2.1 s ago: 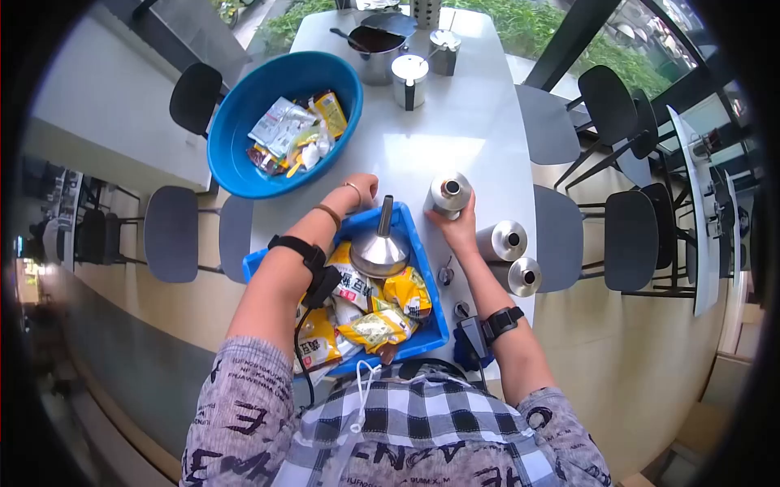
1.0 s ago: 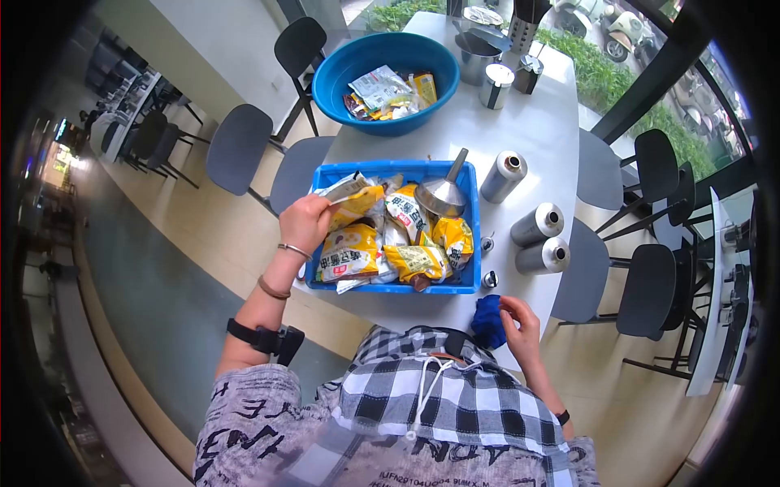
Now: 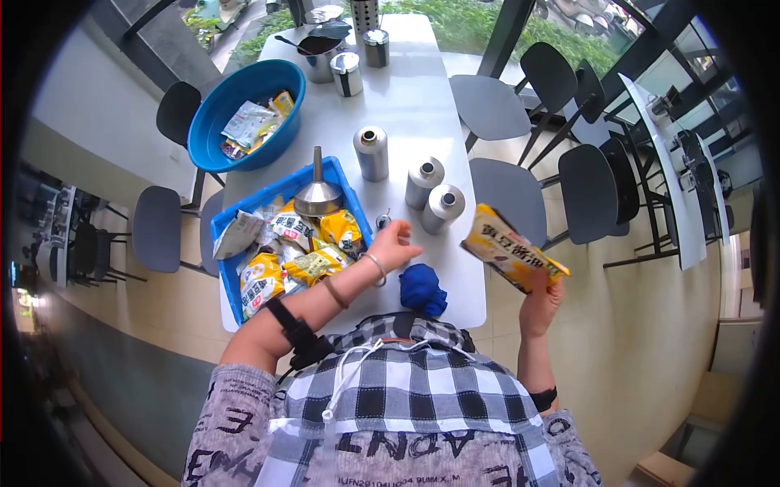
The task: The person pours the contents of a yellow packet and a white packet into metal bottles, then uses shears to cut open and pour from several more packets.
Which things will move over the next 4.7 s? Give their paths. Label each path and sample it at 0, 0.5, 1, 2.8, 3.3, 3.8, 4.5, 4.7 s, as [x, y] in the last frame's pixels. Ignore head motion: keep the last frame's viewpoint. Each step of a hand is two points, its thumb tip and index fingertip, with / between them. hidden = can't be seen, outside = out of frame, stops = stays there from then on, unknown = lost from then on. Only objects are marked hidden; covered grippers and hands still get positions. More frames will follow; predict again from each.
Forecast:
metal bottle: [442, 208] [443, 204] [440, 231] [414, 240] [416, 239] [418, 242] [424, 241] [424, 240]
yellow soy sauce packet: [512, 250] [542, 253] [541, 242] [537, 226] [534, 222] [524, 221] [512, 217] [508, 215]
left hand: [421, 250]/[409, 227] [458, 222]/[426, 196] [447, 254]/[434, 206] [427, 264]/[414, 213] [429, 265]/[418, 214] [431, 266]/[420, 215] [439, 265]/[429, 215] [441, 264]/[431, 213]
right hand: [540, 271]/[536, 262] [564, 276]/[558, 268] [577, 245]/[573, 245] [581, 218]/[578, 210] [578, 212]/[575, 204] [567, 210]/[564, 200] [550, 205]/[549, 199] [545, 202]/[542, 193]

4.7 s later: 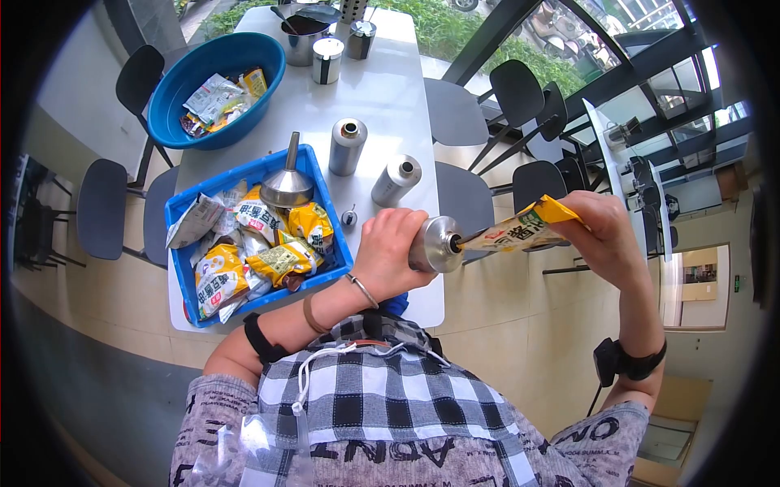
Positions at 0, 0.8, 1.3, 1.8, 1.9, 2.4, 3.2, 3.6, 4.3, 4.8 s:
metal bottle: [434, 245] [428, 239] [418, 236] [401, 232] stops
yellow soy sauce packet: [522, 229] [485, 212] [419, 212] [373, 221] [373, 220] [418, 208] [253, 121] [211, 88] stops
white packet with red logo: [194, 220] [194, 220] [194, 220] [194, 220] [194, 220] [194, 220] [194, 220] [194, 220] [318, 174] [468, 171]
left hand: [430, 267]/[429, 217] [427, 259]/[422, 213] [419, 252]/[408, 217] [412, 243]/[399, 215] [409, 238]/[397, 210] [411, 247]/[381, 203] [245, 140]/[244, 141] [212, 181]/[189, 172] [290, 144]/[303, 150] [453, 139]/[459, 157]
right hand: [553, 222]/[551, 213] [516, 201]/[514, 192] [466, 210]/[461, 206] [415, 226]/[412, 221] [415, 225]/[413, 221] [442, 209]/[441, 206] [382, 225]/[385, 191] [392, 266]/[385, 245] [342, 264]/[375, 179] [470, 190]/[487, 172]

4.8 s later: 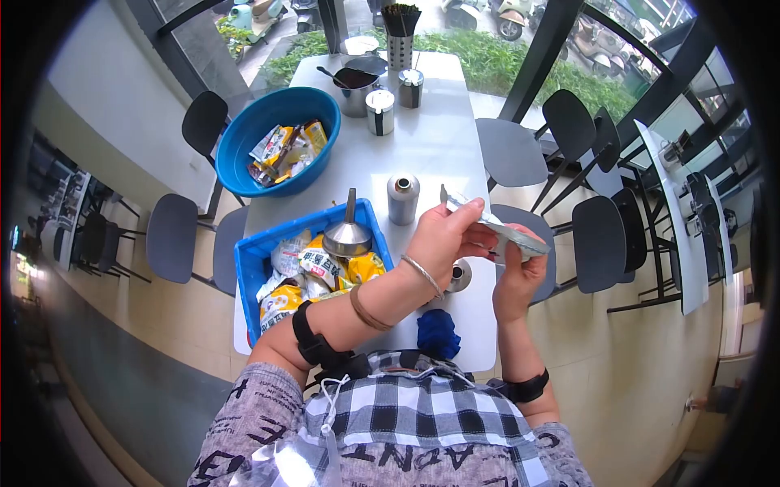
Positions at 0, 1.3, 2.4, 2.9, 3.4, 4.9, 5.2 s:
metal bottle: [402, 198] [433, 223] [427, 247] [426, 246] hidden [429, 246] [427, 245]
white packet with red logo: [497, 228] [537, 233] [529, 236] [529, 231] [527, 226] [513, 220] [515, 219]
left hand: [478, 199]/[487, 215] [441, 249]/[423, 198] [440, 274]/[423, 221] [438, 274]/[422, 222] unknown
right hand: [502, 244]/[519, 226] [570, 225]/[572, 213] [557, 224]/[559, 215] [556, 217]/[559, 207] [555, 213]/[557, 202] [535, 202]/[539, 196] [541, 201]/[542, 195]

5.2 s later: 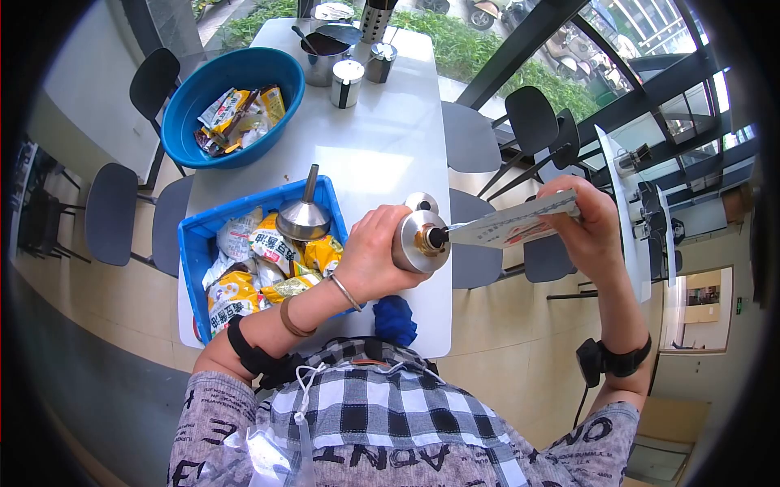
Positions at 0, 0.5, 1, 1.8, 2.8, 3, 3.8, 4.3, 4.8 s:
metal bottle: [418, 241] [417, 240] [418, 240] [416, 242] [379, 159] [370, 160] [365, 170] stops
white packet with red logo: [514, 223] [516, 221] [512, 218] [525, 212] [525, 262] [523, 277] [489, 256] [494, 250] [533, 257]
left hand: [424, 268]/[413, 216] [424, 269]/[414, 216] [424, 270]/[413, 214] [419, 274]/[414, 213] [398, 176]/[369, 145] [389, 170]/[358, 149] [465, 253]/[465, 235] [470, 239]/[474, 231] [416, 236]/[402, 188]
right hand: [544, 209]/[547, 204] [541, 207]/[547, 199] [539, 207]/[542, 202] [557, 202]/[561, 189] [554, 270]/[555, 263] [549, 286]/[550, 280] [522, 266]/[520, 252] [517, 265]/[514, 257] [554, 278]/[555, 267]

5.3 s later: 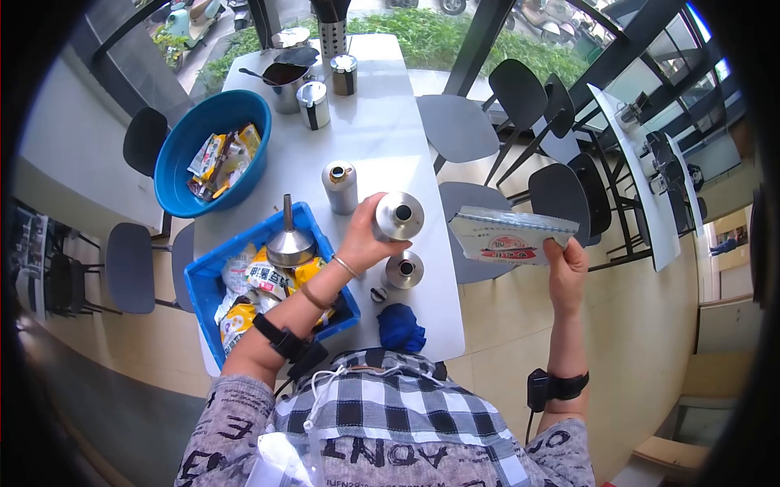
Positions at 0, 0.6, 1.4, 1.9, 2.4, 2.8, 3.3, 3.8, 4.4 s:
metal bottle: [396, 218] [390, 235] [387, 233] [385, 233] [386, 232] [385, 230] [384, 230] [388, 227] [392, 225]
white packet with red logo: [509, 237] [501, 219] [503, 203] [504, 197] [502, 191] [494, 190] [485, 189] [461, 196] [382, 209]
left hand: [406, 245]/[388, 196] [399, 263]/[382, 208] unknown
right hand: [547, 241]/[541, 233] [526, 212]/[520, 206] [524, 191]/[519, 181] [520, 181]/[514, 172] [511, 172]/[509, 163] [495, 170]/[494, 160] [478, 168]/[478, 160] [436, 180]/[440, 172] [378, 198]/[379, 197]

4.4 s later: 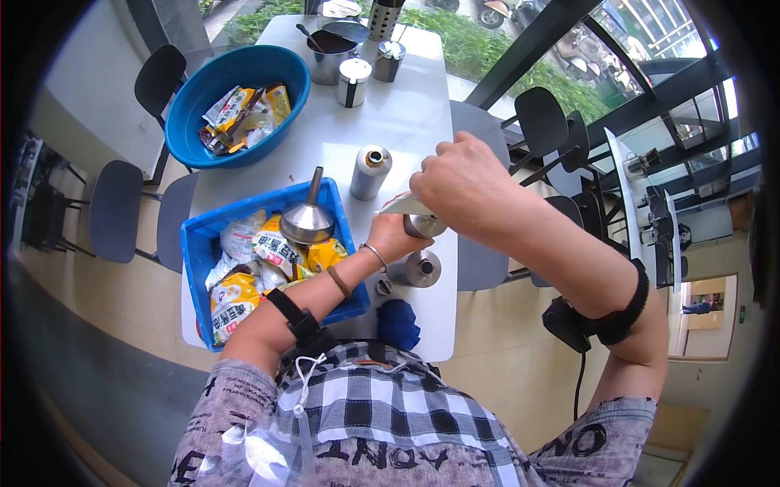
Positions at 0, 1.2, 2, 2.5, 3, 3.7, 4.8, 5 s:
metal bottle: [423, 223] hidden [391, 220] [391, 220] [391, 220] [391, 220] hidden hidden
white packet with red logo: [403, 203] [459, 199] [215, 125] stops
red-handled shears: hidden [195, 322] [195, 322] [169, 327] [314, 344] [398, 334] [262, 191] [296, 167]
yellow soy sauce packet: [235, 302] [235, 302] [235, 302] [235, 302] [235, 302] [239, 296] [228, 251] [252, 228]
left hand: [428, 245]/[419, 204] [390, 228]/[375, 199] [171, 257]/[163, 245] [183, 328]/[180, 321] [318, 370]/[310, 335] [246, 319]/[234, 303] [204, 244]/[204, 227] [222, 227]/[226, 215]
right hand: [443, 197]/[444, 196] [487, 210]/[476, 203] [360, 315]/[357, 303] [327, 348]/[320, 332] [310, 383]/[307, 322] [374, 366]/[381, 328] [213, 241]/[235, 169] [236, 220]/[268, 150]

